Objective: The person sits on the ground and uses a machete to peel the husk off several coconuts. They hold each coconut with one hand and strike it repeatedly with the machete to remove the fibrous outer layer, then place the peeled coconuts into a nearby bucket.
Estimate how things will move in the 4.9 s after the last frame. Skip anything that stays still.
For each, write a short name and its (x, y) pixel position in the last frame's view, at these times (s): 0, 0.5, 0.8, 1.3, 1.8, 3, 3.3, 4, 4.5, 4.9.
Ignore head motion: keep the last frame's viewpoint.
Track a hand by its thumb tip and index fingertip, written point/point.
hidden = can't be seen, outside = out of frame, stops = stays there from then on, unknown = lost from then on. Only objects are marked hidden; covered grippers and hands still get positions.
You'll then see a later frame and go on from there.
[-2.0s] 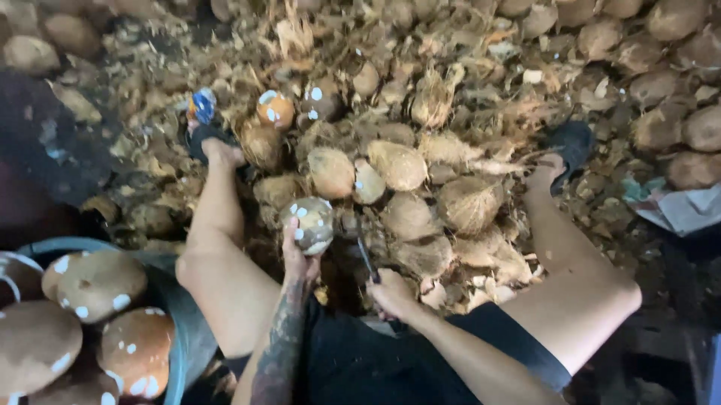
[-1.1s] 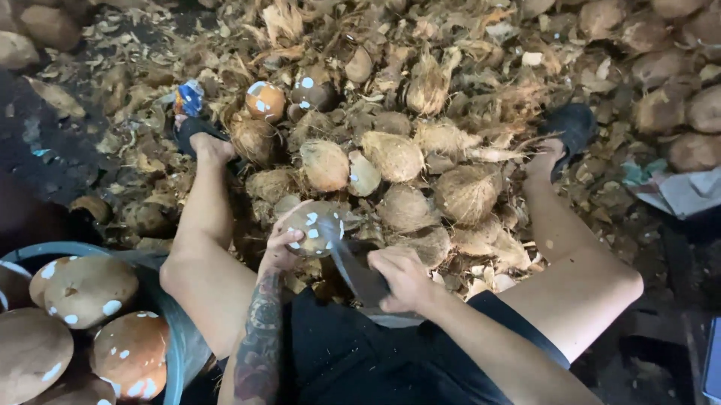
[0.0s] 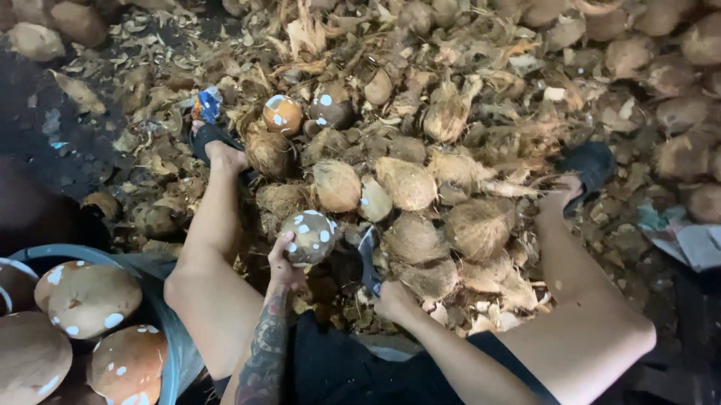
curved machete: (368, 261) (374, 275) (374, 275) (374, 275) (374, 275) outside (372, 266) (371, 263) stops
peeled grey-brown coconut with white spots: (309, 236) (332, 177) (314, 70) (319, 87) (320, 67) stops
round brown coconut: (269, 153) (269, 153) (269, 153) (267, 152) (264, 168) (310, 241) (285, 244) (346, 271) (382, 292) (310, 262)
tuft of husk fibers: hidden hidden hidden hidden hidden hidden hidden hidden (428, 240) (544, 145)
left hand: (292, 231)/(303, 226) (258, 157)/(274, 145) (246, 154)/(251, 152) (279, 157)/(244, 142) (283, 173)/(245, 173) (280, 236)/(293, 229) (270, 236)/(288, 226) (324, 254)/(346, 231) (382, 318)/(388, 265) (277, 225)/(291, 248)
right hand: (371, 306)/(384, 297) (306, 172)/(318, 138) (286, 81)/(304, 44) (310, 88)/(316, 57) (367, 188)/(363, 196) (381, 338)/(371, 333) (374, 301)/(375, 306) (395, 248)/(388, 225) (479, 203)/(453, 219) (509, 163)/(513, 163)

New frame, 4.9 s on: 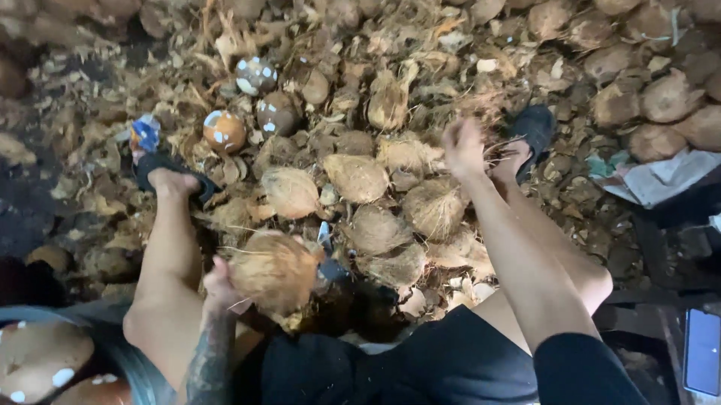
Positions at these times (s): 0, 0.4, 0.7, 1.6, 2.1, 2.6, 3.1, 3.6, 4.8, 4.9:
curved machete: (329, 261) (329, 261) (311, 267) (246, 350) (234, 381) hidden (257, 397) (295, 306) (279, 313) (243, 391)
round brown coconut: (274, 272) (255, 258) (259, 259) (272, 255) (269, 259) (273, 263) (280, 263) (270, 256) stops
left hand: (231, 242)/(251, 263) (206, 243)/(245, 232) (224, 250)/(251, 244) (244, 242)/(267, 233) (238, 245)/(264, 237) (245, 250)/(267, 238) (247, 247)/(272, 239) (235, 252)/(260, 235) (234, 261)/(255, 241) (253, 251)/(261, 244)
right hand: (449, 138)/(454, 137) (366, 280)/(373, 254) (368, 304)/(370, 280) (333, 330)/(331, 323) (324, 327)/(328, 327) (336, 366)/(339, 347) (356, 322)/(355, 329) (356, 312)/(360, 321) (341, 322)/(346, 325) (336, 321)/(340, 324)

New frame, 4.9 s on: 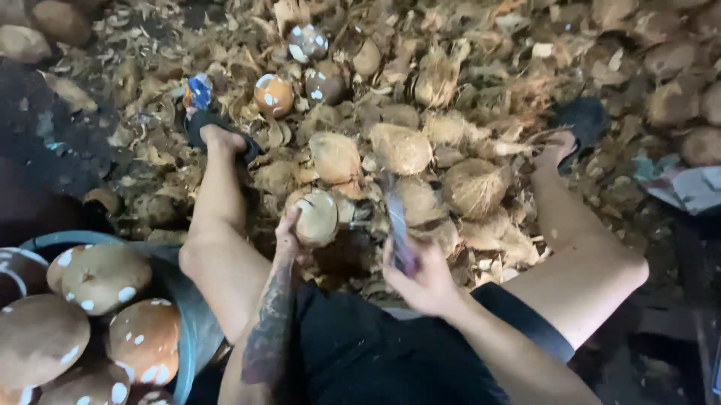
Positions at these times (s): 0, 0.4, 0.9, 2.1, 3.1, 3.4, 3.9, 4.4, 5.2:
curved machete: (397, 225) (360, 236) (360, 264) (413, 206) (385, 202) (525, 194) (367, 224) (383, 245) (378, 216)
round brown coconut: (312, 217) (316, 213) (327, 221) (307, 221) (330, 222) (311, 214) (303, 212) (313, 209) (317, 223)
left hand: (295, 208)/(302, 204) (291, 209)/(310, 195) (319, 217)/(318, 197) (281, 195)/(309, 191) (302, 209)/(325, 199) (288, 198)/(302, 200) (273, 182)/(294, 176) (279, 197)/(299, 191) (298, 209)/(306, 204)
right hand: (383, 268)/(387, 271) (377, 284)/(384, 287) (347, 300)/(354, 303) (391, 268)/(398, 274) (362, 244)/(372, 243) (410, 283)/(424, 287) (376, 272)/(377, 275) (382, 282)/(387, 287) (382, 279)/(384, 288)

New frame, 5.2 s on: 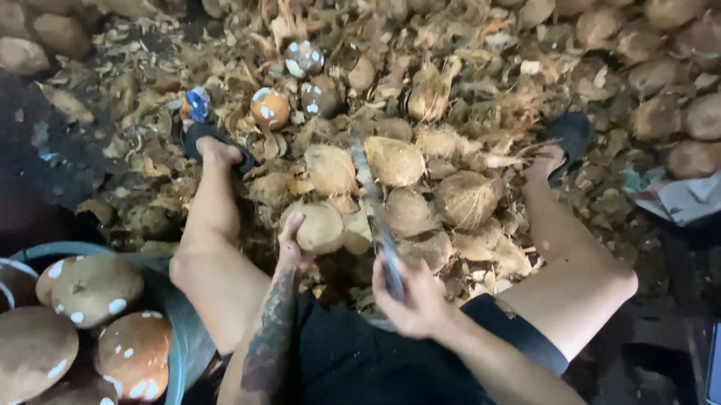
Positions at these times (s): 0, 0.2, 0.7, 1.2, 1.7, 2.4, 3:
curved machete: (377, 219) (357, 244) (466, 324) (353, 237) (362, 223) (379, 247) (368, 233)
round brown coconut: (317, 227) (316, 220) (316, 235) (324, 222) (305, 205) stops
left hand: (298, 213)/(306, 208) (300, 208)/(304, 200) (293, 206)/(310, 211) (311, 198)/(326, 201) (288, 206)/(290, 184) (292, 209)/(274, 186) (325, 216)/(293, 183)
right hand: (382, 282)/(384, 292) (379, 274)/(390, 312) (382, 287)/(385, 284) (369, 281)/(369, 272) (359, 271)/(362, 277) (370, 272)/(368, 278) (384, 272)/(391, 256)

